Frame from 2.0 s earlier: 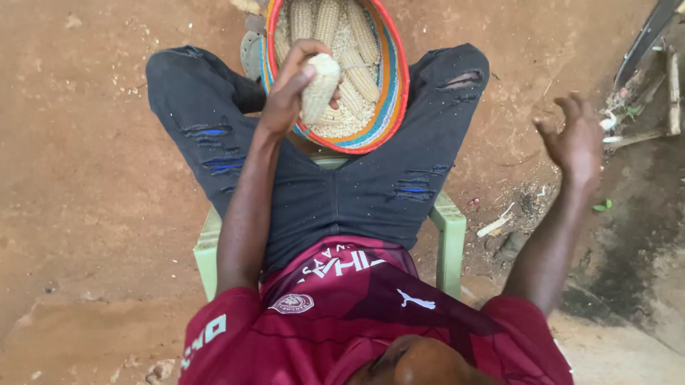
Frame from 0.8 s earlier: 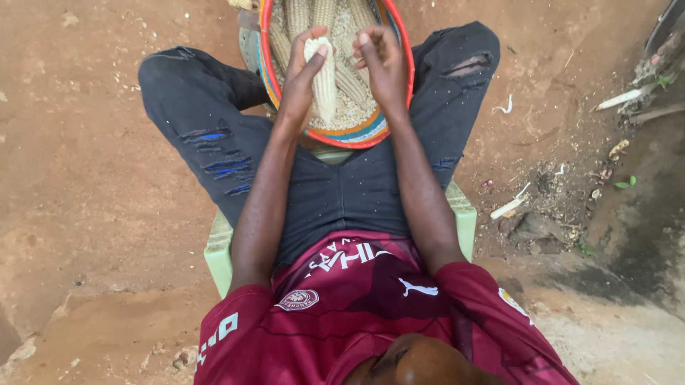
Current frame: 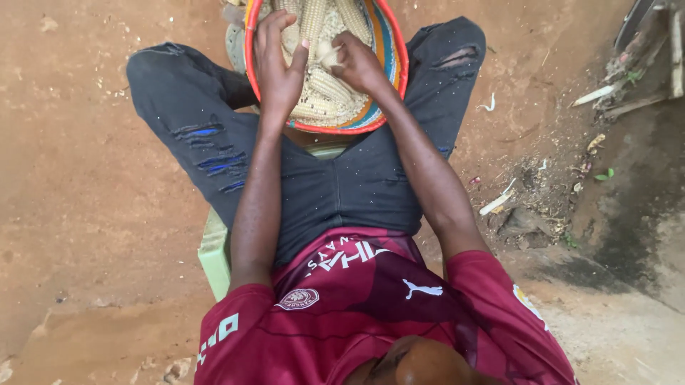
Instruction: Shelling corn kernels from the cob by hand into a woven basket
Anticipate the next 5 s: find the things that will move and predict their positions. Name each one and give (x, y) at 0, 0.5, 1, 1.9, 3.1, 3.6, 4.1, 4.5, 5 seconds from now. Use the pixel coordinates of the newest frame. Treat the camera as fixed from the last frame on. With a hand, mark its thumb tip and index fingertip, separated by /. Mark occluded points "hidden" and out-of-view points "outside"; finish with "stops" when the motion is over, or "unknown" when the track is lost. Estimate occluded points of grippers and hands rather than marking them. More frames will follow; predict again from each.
pale corn cob: (333, 58) (324, 62) (319, 72) (343, 76) (345, 78) (329, 75) (334, 74) (333, 74) (334, 68)
left hand: (303, 44)/(294, 20) (305, 44)/(296, 17) (315, 43)/(325, 46) (316, 36)/(331, 23) (336, 51)/(341, 34) (335, 53)/(337, 38) (350, 71)/(338, 54) (353, 79)/(339, 57) (356, 66)/(338, 36)
right hand: (329, 70)/(333, 47) (313, 74)/(327, 46) (307, 86)/(326, 64) (338, 35)/(328, 46) (352, 34)/(336, 40) (345, 39)/(337, 27) (349, 61)/(342, 53) (349, 57)/(341, 52) (345, 52)/(333, 43)

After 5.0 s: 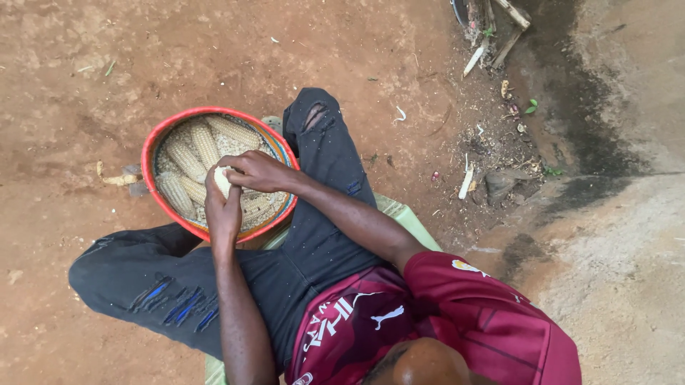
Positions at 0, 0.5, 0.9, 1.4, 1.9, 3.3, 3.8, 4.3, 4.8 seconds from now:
pale corn cob: (225, 186) (227, 191) (225, 196) (225, 206) (226, 209) (225, 203) (229, 187) (220, 203) (222, 201)
left hand: (237, 176)/(214, 163) (235, 179)/(218, 165) (214, 179)/(218, 173) (209, 182)/(213, 178) (207, 183)/(221, 179) (183, 182)/(209, 177) (189, 172)/(201, 160) (184, 183)/(202, 171) (183, 179)/(201, 167)
right hand: (225, 171)/(215, 169) (226, 164)/(224, 173) (221, 164)/(212, 162) (216, 165)/(207, 161) (218, 164)/(210, 157) (224, 174)/(220, 172) (221, 179)/(212, 160) (207, 181)/(195, 190) (205, 192)/(195, 184)

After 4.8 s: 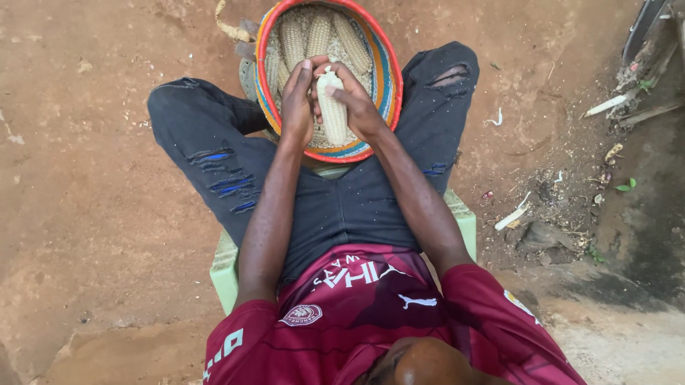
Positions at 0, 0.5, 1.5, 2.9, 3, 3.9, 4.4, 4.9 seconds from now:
pale corn cob: (333, 108) (333, 113) (338, 115) (344, 101) (345, 101) (331, 113) (326, 109) (321, 114)
left hand: (307, 63)/(326, 60) (309, 66)/(324, 63) (310, 66)/(324, 63) (304, 60)/(324, 60) (304, 59)/(324, 65) (339, 84)/(335, 80) (315, 75)/(322, 71) (322, 73)/(330, 78)
right hand: (325, 89)/(317, 75) (327, 83)/(316, 82) (327, 82)/(320, 89) (325, 58)/(317, 66) (326, 57)/(318, 69) (356, 51)/(343, 54) (342, 58)/(338, 58) (349, 55)/(338, 64)

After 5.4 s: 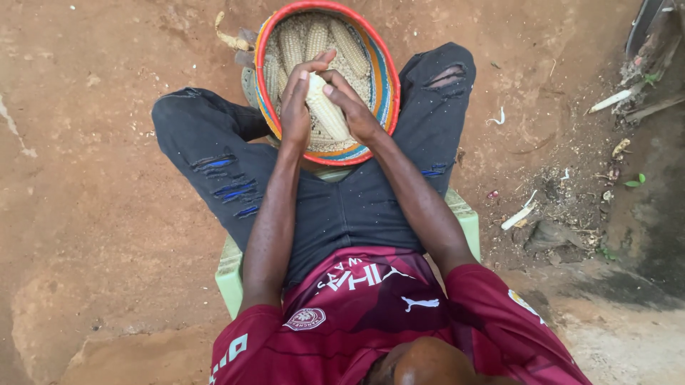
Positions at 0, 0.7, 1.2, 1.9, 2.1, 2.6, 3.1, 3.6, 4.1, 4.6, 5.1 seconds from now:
pale corn cob: (326, 107) (329, 112) (332, 108) (337, 110) (339, 108) (342, 116) (342, 116) (342, 120) (338, 110) (329, 110) (335, 107)
left hand: (306, 75)/(327, 70) (306, 73)/(324, 58) (306, 70)/(323, 57) (307, 70)/(323, 58) (309, 70)/(324, 59) (314, 70)/(329, 57) (313, 71)/(326, 59) (319, 73)/(336, 66) (328, 77)/(333, 66) (331, 82)/(337, 77) (329, 82)/(340, 65)
right hand: (324, 88)/(311, 78) (322, 96)/(313, 81) (332, 82)/(314, 74) (324, 88)/(318, 82) (326, 80)/(325, 80) (324, 89)/(318, 76) (322, 97)/(314, 82) (318, 92)/(310, 77) (328, 60)/(318, 65) (348, 56)/(339, 57) (353, 56)/(342, 60)

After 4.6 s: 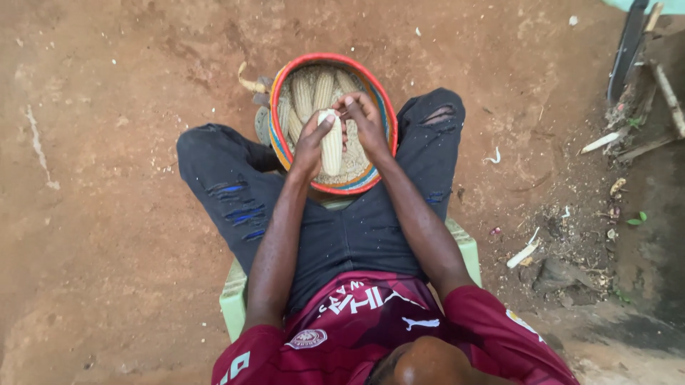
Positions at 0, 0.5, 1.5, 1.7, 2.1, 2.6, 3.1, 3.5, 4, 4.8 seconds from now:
left hand: (333, 117)/(338, 114) (331, 117)/(341, 104) (338, 121)/(332, 122) (317, 109)/(332, 117) (337, 123)/(335, 112) (312, 105)/(332, 112) (294, 105)/(315, 105) (310, 106)/(322, 98) (309, 108)/(317, 100) (311, 109)/(317, 100)
right hand: (348, 97)/(340, 98) (351, 96)/(342, 99) (348, 96)/(340, 101) (349, 97)/(340, 101) (347, 97)/(339, 102) (346, 98)/(338, 103) (335, 113)/(324, 121) (330, 122)/(322, 115) (330, 121)/(326, 117) (340, 118)/(324, 106)

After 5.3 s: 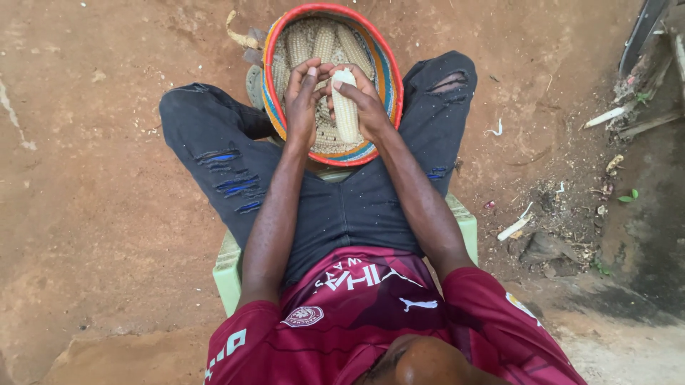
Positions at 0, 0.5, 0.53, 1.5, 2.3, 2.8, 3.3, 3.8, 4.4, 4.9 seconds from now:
pale corn cob: (345, 106) (346, 108) (346, 108) (350, 105) (332, 103) (325, 106) (326, 107) (325, 105) (323, 100) (334, 96)
left hand: (312, 71)/(318, 63) (315, 71)/(319, 61) (314, 71)/(318, 61) (325, 72)/(333, 66) (343, 86)/(340, 77) (337, 80)/(338, 79) (334, 85)/(336, 74) (330, 87)/(334, 71) (312, 70)/(328, 64) (326, 82)/(330, 54)
right hand: (334, 83)/(334, 72) (337, 75)/(332, 77) (336, 76)/(331, 74) (337, 76)/(335, 69) (355, 59)/(338, 55) (350, 62)/(338, 65) (349, 63)/(338, 63) (349, 63)/(339, 64) (350, 68)/(348, 73) (334, 88)/(323, 67)

